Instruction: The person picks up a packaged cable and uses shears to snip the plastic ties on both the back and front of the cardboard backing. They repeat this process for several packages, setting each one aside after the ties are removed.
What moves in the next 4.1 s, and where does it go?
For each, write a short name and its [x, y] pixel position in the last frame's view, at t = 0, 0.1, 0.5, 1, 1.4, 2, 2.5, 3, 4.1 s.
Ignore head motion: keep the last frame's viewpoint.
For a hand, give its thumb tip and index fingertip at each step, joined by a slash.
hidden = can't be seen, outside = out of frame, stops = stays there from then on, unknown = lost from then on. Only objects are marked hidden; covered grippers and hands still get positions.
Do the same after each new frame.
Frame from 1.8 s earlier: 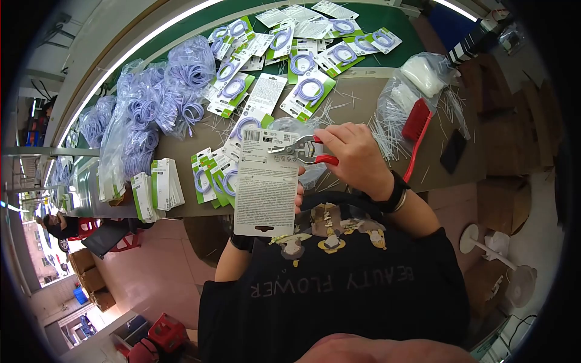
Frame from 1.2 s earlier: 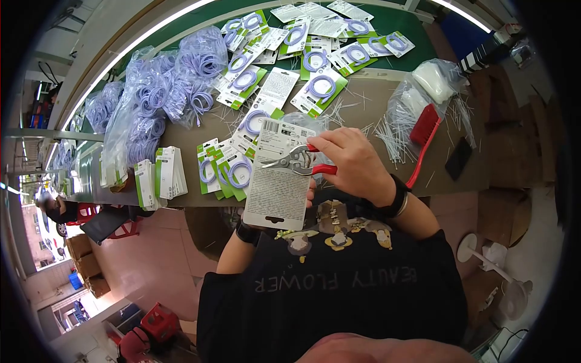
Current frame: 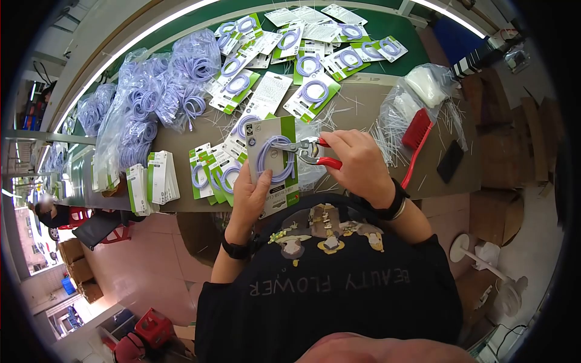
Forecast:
red-handled metal shears: [310, 151] [308, 149] [295, 156] [281, 169] [277, 162] [282, 158] [287, 144] [297, 131] [321, 151]
purple cable on green-white card: [272, 165] [270, 163] [284, 174] [274, 182] [262, 173] [266, 171] [237, 174] [222, 177] [227, 167]
purple cable on green-white card: [245, 127] [245, 127] [245, 127] [245, 127] [245, 127] [245, 127] [245, 127] [245, 127] [200, 143]
left hand: [268, 171]/[267, 156] [269, 171]/[266, 157] [285, 178]/[282, 166] [279, 192]/[277, 181] [266, 186]/[265, 170] [267, 187]/[268, 168] [239, 186]/[240, 171] [226, 186]/[224, 172] [199, 133]/[219, 120]
right hand: [328, 163]/[324, 136] [328, 161]/[323, 135] [312, 163]/[304, 142] [298, 167]/[287, 155] [289, 164]/[278, 147] [291, 164]/[282, 150] [287, 153]/[287, 138] [295, 143]/[295, 129] [319, 165]/[324, 141]

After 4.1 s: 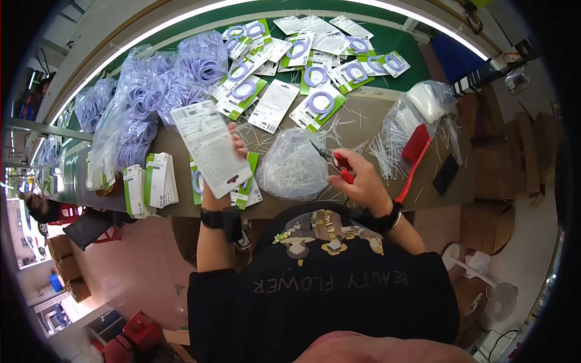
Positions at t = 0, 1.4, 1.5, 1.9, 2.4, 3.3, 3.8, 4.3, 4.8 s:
red-handled metal shears: [334, 163] [324, 157] [322, 157] [320, 157] [305, 172] [322, 160] [322, 161] [320, 154] [296, 184]
purple cable on green-white card: [212, 148] [280, 186] [280, 187] [279, 188] [281, 184] [274, 173] [275, 170] [285, 175] [290, 191]
left hand: [210, 137]/[232, 126] [266, 168]/[312, 171] [268, 170]/[312, 171] [268, 172]/[312, 173] [281, 180]/[309, 180] [266, 172]/[268, 156] [274, 182]/[268, 163] [285, 184]/[280, 164] [289, 196]/[291, 179]
right hand: [331, 177]/[336, 154] [341, 167]/[339, 141] [340, 167]/[336, 141] [338, 168]/[333, 144] [326, 180]/[317, 155] [335, 173]/[334, 148] [339, 173]/[337, 148] [332, 171]/[326, 151] [310, 181]/[303, 168]

